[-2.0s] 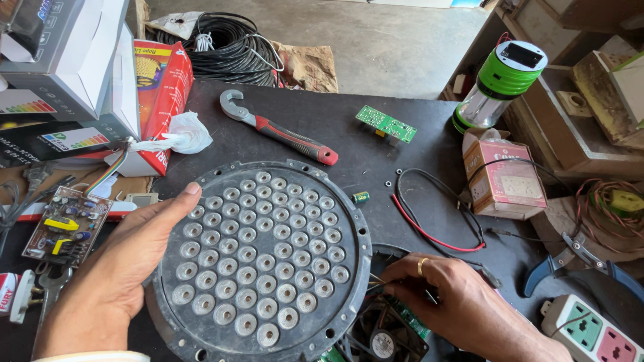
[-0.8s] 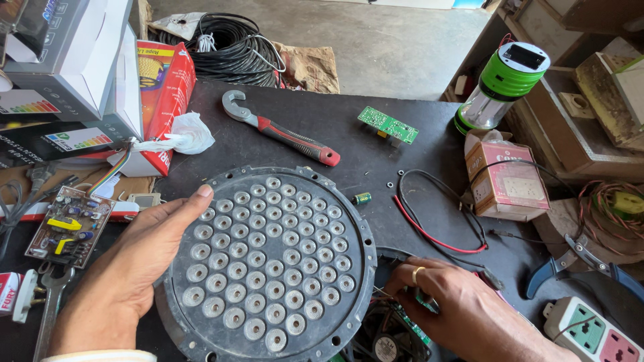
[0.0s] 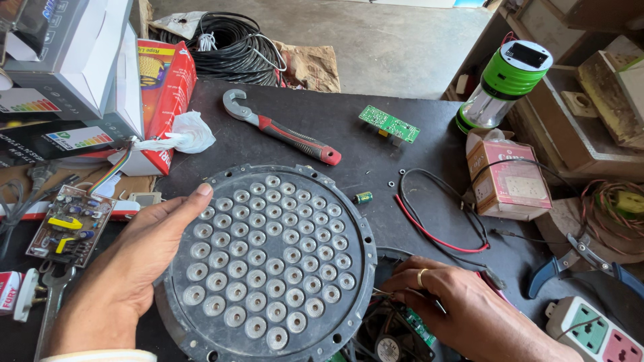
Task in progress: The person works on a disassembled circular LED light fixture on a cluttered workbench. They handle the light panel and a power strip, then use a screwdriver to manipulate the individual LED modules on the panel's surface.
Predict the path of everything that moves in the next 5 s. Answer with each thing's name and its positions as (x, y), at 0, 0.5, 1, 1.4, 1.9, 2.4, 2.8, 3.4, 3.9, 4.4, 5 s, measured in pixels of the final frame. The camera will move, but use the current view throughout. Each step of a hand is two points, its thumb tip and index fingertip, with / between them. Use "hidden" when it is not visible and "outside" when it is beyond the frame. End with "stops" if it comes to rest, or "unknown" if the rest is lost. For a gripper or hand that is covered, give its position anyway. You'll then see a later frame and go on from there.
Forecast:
right hand: (403, 304)/(389, 295) (409, 303)/(395, 293) (407, 298)/(397, 293) (412, 300)/(397, 294) (407, 305)/(399, 297) (406, 302)/(397, 297) (412, 305)/(401, 299) (410, 304)/(400, 292) (414, 304)/(395, 290) (410, 302)/(395, 294) (418, 307)/(395, 297)

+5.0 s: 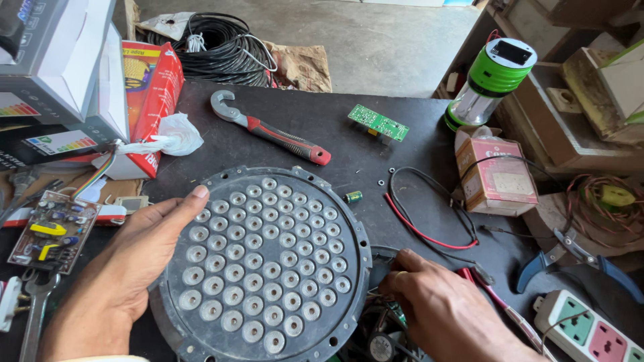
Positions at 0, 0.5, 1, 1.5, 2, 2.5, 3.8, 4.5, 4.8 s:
red-handled screwdriver: (466, 276) (466, 276) (466, 276) (466, 276) (466, 276) (517, 235) (437, 275) (441, 273) (466, 263)
right hand: (411, 306)/(388, 296) (407, 296)/(391, 282) (399, 290)/(398, 275) (407, 296)/(401, 280) (508, 317)/(517, 321) (518, 248)/(534, 203) (435, 292)/(438, 250) (435, 290)/(444, 248) (459, 276)/(472, 233)

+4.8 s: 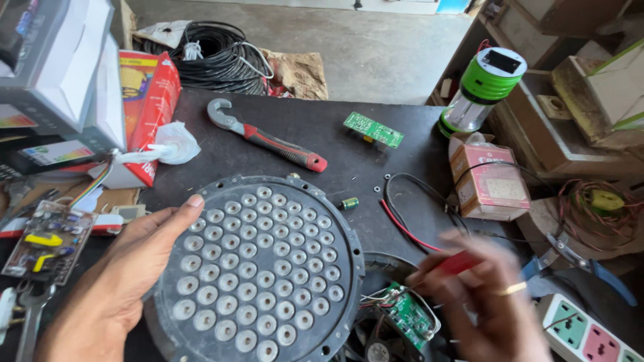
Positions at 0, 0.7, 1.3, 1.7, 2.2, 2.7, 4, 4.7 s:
round grey LED lens panel: (258, 275) (311, 276) (343, 257) (353, 263) (354, 252) (353, 259) (357, 274) (357, 272)
red-handled screwdriver: (451, 266) (485, 238) stops
left hand: (192, 200)/(211, 220) (244, 199)/(261, 217) (273, 201)/(278, 213) (288, 212)/(277, 214) (270, 205)/(281, 199) (270, 210)/(278, 202) (285, 220)/(269, 212) (283, 222)/(269, 212)
right hand: (448, 279)/(460, 236) (435, 286)/(442, 276) (446, 233)/(428, 252) (444, 240)/(437, 248) (477, 238)/(454, 252) (436, 318)/(435, 309) (440, 246)/(433, 241) (437, 242)/(433, 244)

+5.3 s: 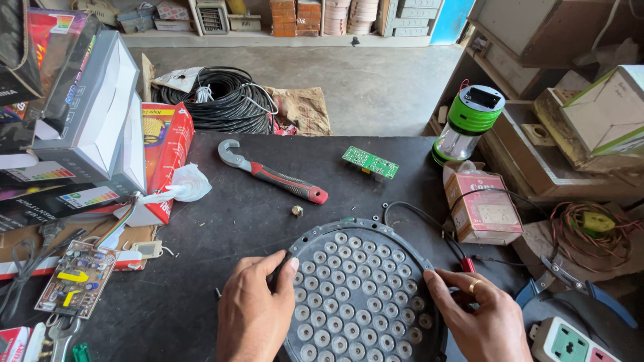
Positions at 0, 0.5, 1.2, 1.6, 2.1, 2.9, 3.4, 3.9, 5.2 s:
left hand: (295, 260)/(280, 250) (293, 262)/(281, 250) (290, 265)/(275, 260) (287, 272)/(273, 275) (288, 279)/(272, 271) (292, 257)/(277, 250) (290, 267)/(274, 265) (289, 269)/(273, 264) (221, 290)/(212, 288)
right hand: (430, 278)/(437, 273) (428, 280)/(438, 274) (440, 278)/(437, 284) (436, 284)/(436, 287) (428, 288)/(436, 289) (435, 277)/(433, 283) (431, 283)/(436, 285) (429, 284)/(434, 288) (454, 277)/(454, 273)

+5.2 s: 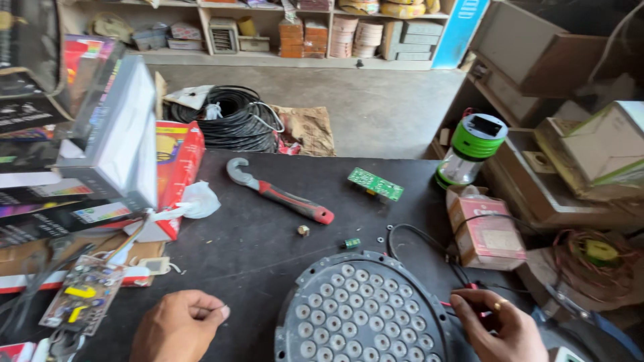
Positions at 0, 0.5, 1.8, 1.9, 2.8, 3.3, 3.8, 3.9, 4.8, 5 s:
round grey LED lens panel: (364, 327) (364, 327) (364, 327) (364, 327) (364, 327) (364, 327) (366, 333) (366, 333) (367, 342) (369, 340)
left hand: (225, 312)/(215, 310) (188, 297)/(186, 294) outside (165, 338)/(156, 343) (328, 322)/(339, 320) (260, 303)/(247, 287) (321, 323)/(311, 302) (318, 325)/(308, 304) (303, 311)/(289, 293) (301, 311)/(289, 295)
right hand: (457, 303)/(457, 299) (463, 301)/(467, 297) (449, 305)/(456, 303) (450, 301)/(457, 296) (388, 337)/(387, 330) (395, 353)/(393, 346) (398, 275)/(391, 260) (393, 273)/(384, 259) outside outside/(433, 342)

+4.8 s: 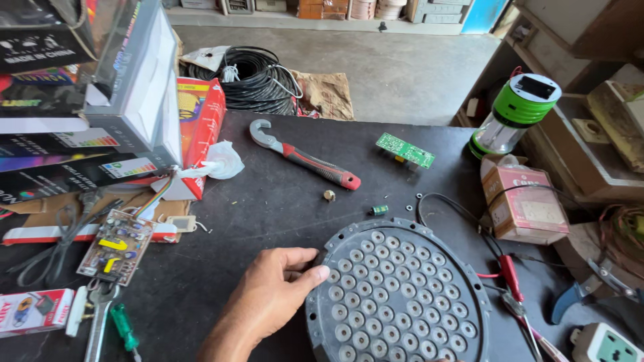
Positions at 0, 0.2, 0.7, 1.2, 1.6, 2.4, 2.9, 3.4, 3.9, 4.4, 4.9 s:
round grey LED lens panel: (396, 300) (398, 298) (395, 298) (402, 297) (400, 295) (399, 296) (399, 294) (400, 293) (409, 284) (406, 284) (407, 295)
red-handled screwdriver: (512, 282) (512, 282) (512, 282) (530, 263) (451, 347) (403, 360) outside hidden hidden hidden outside
left hand: (328, 267)/(312, 250) (327, 268)/(312, 252) (326, 264)/(311, 248) (330, 264)/(313, 252) (330, 253)/(318, 240) (330, 252)/(321, 233) (332, 250)/(319, 238) (329, 253)/(317, 241) (344, 256)/(324, 229) (350, 293)/(328, 247) (347, 295)/(324, 244)
right hand: (440, 349)/(426, 326) (470, 331)/(457, 307) (539, 330)/(552, 326) (521, 271)/(534, 260) (449, 318)/(424, 318) (413, 334)/(396, 351) outside/(393, 336) outside/(350, 361) (417, 325)/(383, 318) (414, 315)/(379, 316) (394, 357)/(367, 320)

